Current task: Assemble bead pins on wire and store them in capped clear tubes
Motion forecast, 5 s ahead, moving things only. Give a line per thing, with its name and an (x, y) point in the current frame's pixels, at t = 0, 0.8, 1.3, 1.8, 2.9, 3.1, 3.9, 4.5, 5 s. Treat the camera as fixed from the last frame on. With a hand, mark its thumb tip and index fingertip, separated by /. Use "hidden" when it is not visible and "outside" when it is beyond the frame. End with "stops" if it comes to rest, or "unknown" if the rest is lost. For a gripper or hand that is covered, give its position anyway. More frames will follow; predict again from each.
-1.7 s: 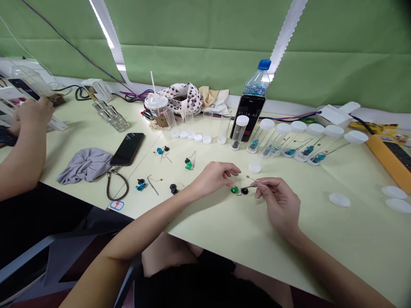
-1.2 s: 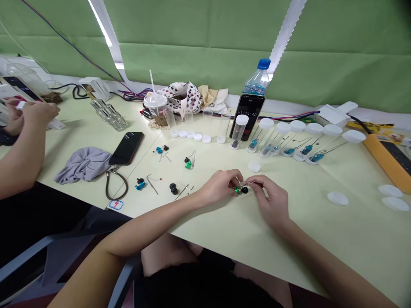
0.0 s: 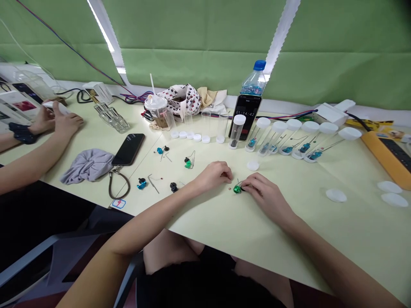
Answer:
green bead piece with bent wire: (237, 189) (237, 189) (237, 189) (237, 189) (237, 189) (237, 189) (237, 189) (237, 187) (237, 177)
black bead piece: (247, 185) (254, 182) (256, 182) hidden hidden hidden hidden hidden hidden
thin straight metal pin: (241, 182) (241, 182) (242, 187) (244, 188) (244, 179) (245, 179) (243, 179) (251, 176) (251, 176)
left hand: (230, 181)/(232, 182) (231, 173)/(232, 173) (232, 167)/(230, 167) (233, 171)/(231, 166) (241, 175)/(238, 174) (241, 176)/(237, 175) (242, 177)/(239, 174) (237, 192)/(245, 190) (240, 184)/(239, 181)
right hand: (247, 186)/(242, 189) (252, 197)/(242, 197) (252, 196)/(247, 199) (263, 195)/(252, 195) (255, 184)/(250, 183) (255, 184)/(251, 183) (250, 184)/(248, 185) (254, 181)/(254, 182) (254, 182)/(254, 181)

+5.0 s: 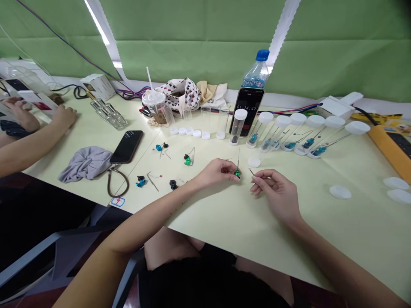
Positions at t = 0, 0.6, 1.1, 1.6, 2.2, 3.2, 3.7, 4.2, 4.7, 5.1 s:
green bead piece with bent wire: (238, 174) (236, 169) (233, 167) (237, 168) (238, 172) (237, 176) stops
thin straight metal pin: (252, 173) (250, 172) (248, 173) (248, 173) (245, 176) (245, 179) (244, 180) stops
left hand: (240, 181)/(240, 178) (243, 177)/(234, 171) (241, 173)/(231, 169) (240, 174)/(241, 169) (242, 178)/(241, 173) (241, 182)/(240, 179) (239, 185)/(237, 180) (238, 182)/(239, 181) stops
right hand: (256, 179)/(256, 178) (254, 180)/(254, 179) (252, 180)/(253, 180) (254, 181)/(253, 181) (254, 183)/(251, 185) (255, 187)/(249, 185) (252, 188)/(247, 189) (252, 187)/(249, 190) (252, 186)/(249, 189) (249, 186)/(247, 190)

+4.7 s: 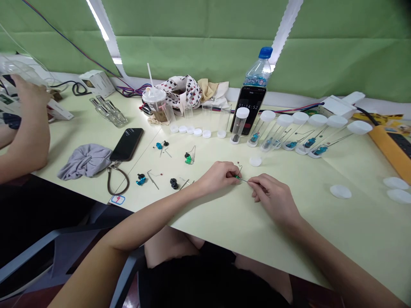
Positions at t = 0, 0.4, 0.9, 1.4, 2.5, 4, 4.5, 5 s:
right hand: (253, 185)/(250, 188) (250, 184)/(248, 188) (248, 183)/(249, 190) (250, 183)/(247, 185) (257, 182)/(259, 193) (255, 189)/(249, 190) stops

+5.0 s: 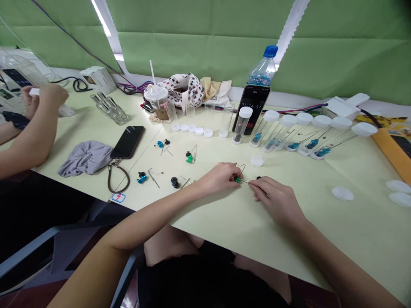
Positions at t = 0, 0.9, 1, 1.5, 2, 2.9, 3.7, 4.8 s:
green bead piece with bent wire: (238, 180) (238, 180) (238, 180) (244, 178) (249, 187) (245, 178) (246, 178) (245, 175)
thin straight metal pin: (249, 183) (246, 183) (247, 183) (253, 180) (262, 184) (251, 181) stops
left hand: (240, 185)/(243, 182) (238, 184)/(242, 183) (238, 184)/(242, 183) (250, 189)/(247, 180) (258, 198)/(250, 190) (250, 184)/(247, 180) (251, 179)/(251, 178) (252, 182)/(251, 180)
right hand: (255, 188)/(250, 189) (253, 188)/(249, 194) (253, 187)/(249, 193) (262, 182)/(256, 184) (265, 184)/(257, 186) (262, 186)/(254, 184) (269, 191)/(260, 181) (265, 186)/(260, 185)

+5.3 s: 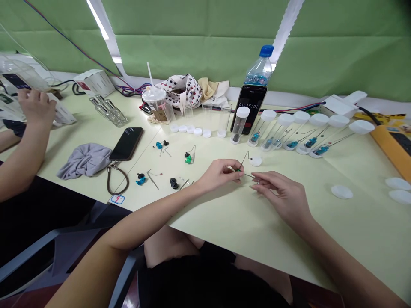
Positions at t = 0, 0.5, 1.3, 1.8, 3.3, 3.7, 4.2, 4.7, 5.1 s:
right hand: (257, 186)/(252, 177) (269, 189)/(255, 181) (261, 186)/(259, 190) (256, 184)/(253, 190) (261, 190)/(249, 184) (257, 189)/(249, 184) (256, 189)/(249, 184) (256, 189)/(248, 184) (256, 189)/(248, 187)

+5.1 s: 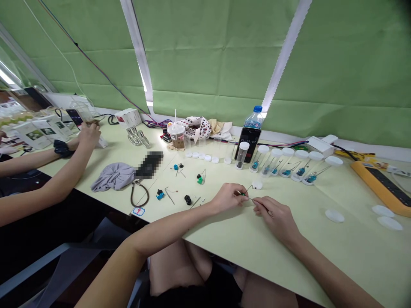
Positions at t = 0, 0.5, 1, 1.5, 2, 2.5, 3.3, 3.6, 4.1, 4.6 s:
right hand: (260, 205)/(253, 204) (256, 203)/(252, 204) (263, 207)/(251, 196) (265, 208)/(251, 196) (264, 210)/(250, 199) (258, 204)/(249, 200) (257, 202)/(250, 201) (258, 200)/(253, 210) (263, 206)/(252, 199) (266, 207)/(254, 201)

